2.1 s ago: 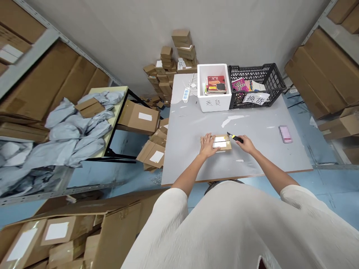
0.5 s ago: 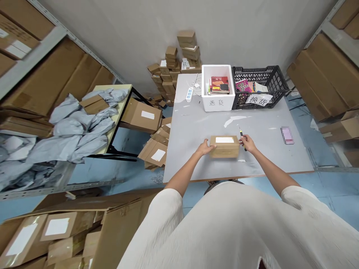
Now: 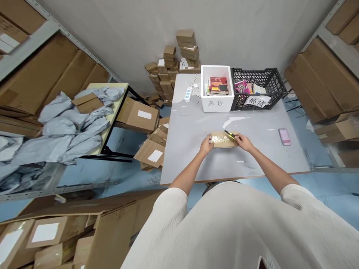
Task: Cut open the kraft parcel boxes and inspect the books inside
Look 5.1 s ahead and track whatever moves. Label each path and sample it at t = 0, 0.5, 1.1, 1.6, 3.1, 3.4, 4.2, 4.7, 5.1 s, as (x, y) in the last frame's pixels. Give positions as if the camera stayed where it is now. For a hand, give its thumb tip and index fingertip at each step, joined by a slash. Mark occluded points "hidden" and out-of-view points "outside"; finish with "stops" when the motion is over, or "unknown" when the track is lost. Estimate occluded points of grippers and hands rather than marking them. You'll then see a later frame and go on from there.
black and yellow utility knife: (231, 136) (223, 138) (222, 138) (222, 137) (230, 137) (229, 136) (249, 134) (247, 136) (245, 137)
left hand: (213, 143)/(212, 135) (214, 143)/(213, 134) (214, 143)/(214, 134) (214, 143)/(214, 134) (216, 144)/(219, 135) (217, 145)/(220, 137) (216, 144)/(220, 137) (228, 146)/(229, 140) (227, 147)/(229, 141)
right hand: (235, 137)/(233, 137) (225, 141)/(224, 139) (223, 140)/(222, 138) (223, 139)/(222, 139) (232, 138)/(231, 139) (231, 138)/(230, 139) (251, 135)/(249, 136) (250, 138)/(249, 138) (249, 138)/(246, 138)

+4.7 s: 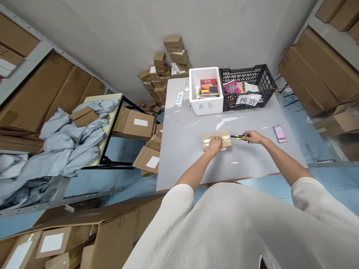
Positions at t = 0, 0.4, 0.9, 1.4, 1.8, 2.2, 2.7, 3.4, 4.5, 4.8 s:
black and yellow utility knife: (240, 137) (237, 138) (235, 140) (242, 145) (242, 148) (239, 141) (238, 143) (239, 142) (223, 136) (221, 142)
left hand: (221, 148)/(222, 142) (220, 149)/(222, 143) (220, 150)/(222, 143) (220, 151)/(222, 143) (220, 150)/(223, 143) (221, 142)/(221, 137) (222, 141)/(222, 135) (221, 142)/(222, 136) (212, 150)/(211, 143) (211, 144)/(209, 140)
right hand: (242, 139)/(242, 139) (241, 139)/(239, 139) (239, 141)/(238, 144) (240, 146)/(239, 147) (238, 148)/(239, 149) (240, 142)/(241, 144) (240, 147)/(237, 143) (241, 145)/(239, 142) (224, 140)/(224, 138) (221, 145)/(222, 144)

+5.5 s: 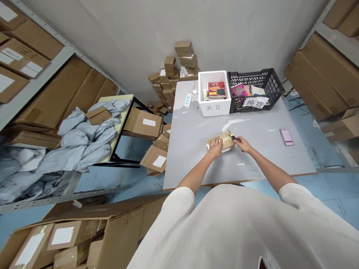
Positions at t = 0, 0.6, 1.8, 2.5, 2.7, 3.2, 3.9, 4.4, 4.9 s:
black and yellow utility knife: (234, 137) (241, 140) (241, 145) stops
left hand: (221, 153)/(223, 140) (223, 152)/(227, 146) (226, 148)/(227, 141) (224, 144)/(225, 136) stops
right hand: (234, 140)/(235, 141) (241, 142)/(242, 141) (242, 148)/(244, 149) (241, 150)/(238, 146) stops

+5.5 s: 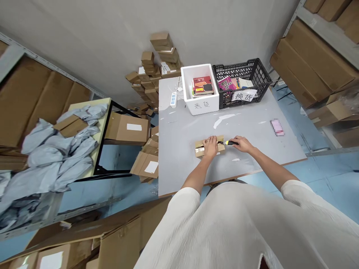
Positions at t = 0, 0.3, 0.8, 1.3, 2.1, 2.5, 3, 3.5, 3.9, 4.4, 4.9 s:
small kraft parcel box: (210, 146) (210, 146) (210, 147) (211, 147) (211, 148) (210, 149) (214, 146) (219, 144) (218, 144) (221, 141) (220, 144)
black and yellow utility knife: (231, 143) (232, 142) (233, 142) (235, 137) (237, 141) (242, 138) (246, 138) (249, 139) stops
left hand: (216, 142)/(217, 137) (216, 142)/(217, 137) (215, 142)/(217, 137) (216, 143)/(217, 137) (217, 145)/(217, 138) (221, 154)/(218, 142) (225, 151)/(221, 140) (219, 146)/(217, 138) (212, 152)/(203, 142) (212, 153)/(209, 146) (212, 157)/(214, 157)
right hand: (233, 145)/(229, 141) (234, 144)/(230, 140) (234, 144)/(230, 139) (238, 139)/(235, 135) (240, 145)/(237, 139) (244, 143)/(244, 139) (247, 144)/(249, 140) (246, 142)/(248, 138) (231, 142)/(227, 133) (231, 129)/(232, 129) (232, 139)/(230, 132)

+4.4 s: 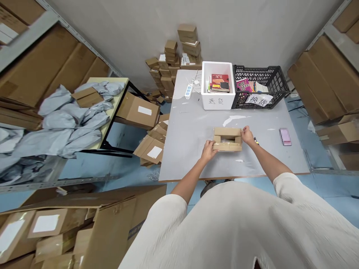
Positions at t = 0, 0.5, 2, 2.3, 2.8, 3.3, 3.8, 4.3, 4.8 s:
small pink and yellow book: hidden (227, 146) (226, 144) (224, 138) (222, 142) (220, 143) (220, 144) (220, 145) (233, 126)
translucent plastic sleeve: hidden (228, 146) (227, 145) (225, 138) (223, 142) (221, 143) (220, 144) (220, 145) (235, 124)
left hand: (218, 150)/(216, 143) (217, 153)/(219, 154) (217, 153)/(214, 141) (216, 148)/(211, 136) (216, 152)/(211, 139) (216, 153)/(214, 141) (215, 154)/(213, 143) (216, 153)/(213, 143) (215, 150)/(214, 146)
right hand: (240, 130)/(241, 130) (239, 139)/(238, 133) (245, 142)/(242, 142) (245, 138)/(242, 139) (241, 136)/(241, 130) (224, 145)/(219, 144) (219, 147)/(215, 147) (222, 145)/(221, 146) (239, 126)/(241, 125)

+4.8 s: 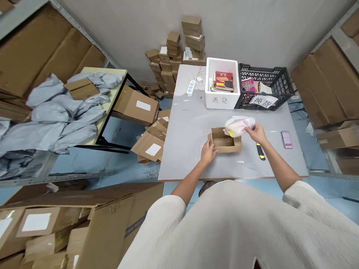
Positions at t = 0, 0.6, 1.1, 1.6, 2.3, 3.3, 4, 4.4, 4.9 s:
small kraft parcel box: (225, 140) (221, 129) (221, 129) (212, 123) (192, 121) stops
small pink and yellow book: (238, 127) (230, 156) (230, 156) (230, 156) (230, 156) (229, 155) (227, 149) (220, 144) (223, 144)
translucent plastic sleeve: (240, 126) (231, 156) (232, 155) (232, 155) (232, 155) (230, 155) (229, 149) (240, 142) (226, 138)
left hand: (217, 151)/(216, 147) (215, 141)/(211, 134) (207, 143)/(202, 136) (207, 135)/(201, 127) (188, 134)/(176, 130) (224, 156)/(220, 152) (218, 147)/(218, 145) (212, 144)/(211, 141) (222, 136)/(221, 138)
right hand: (244, 128)/(245, 127) (234, 154)/(235, 153) (235, 137)/(236, 131) (224, 129)/(226, 129) (205, 130)/(207, 123) (238, 154)/(237, 151) unknown

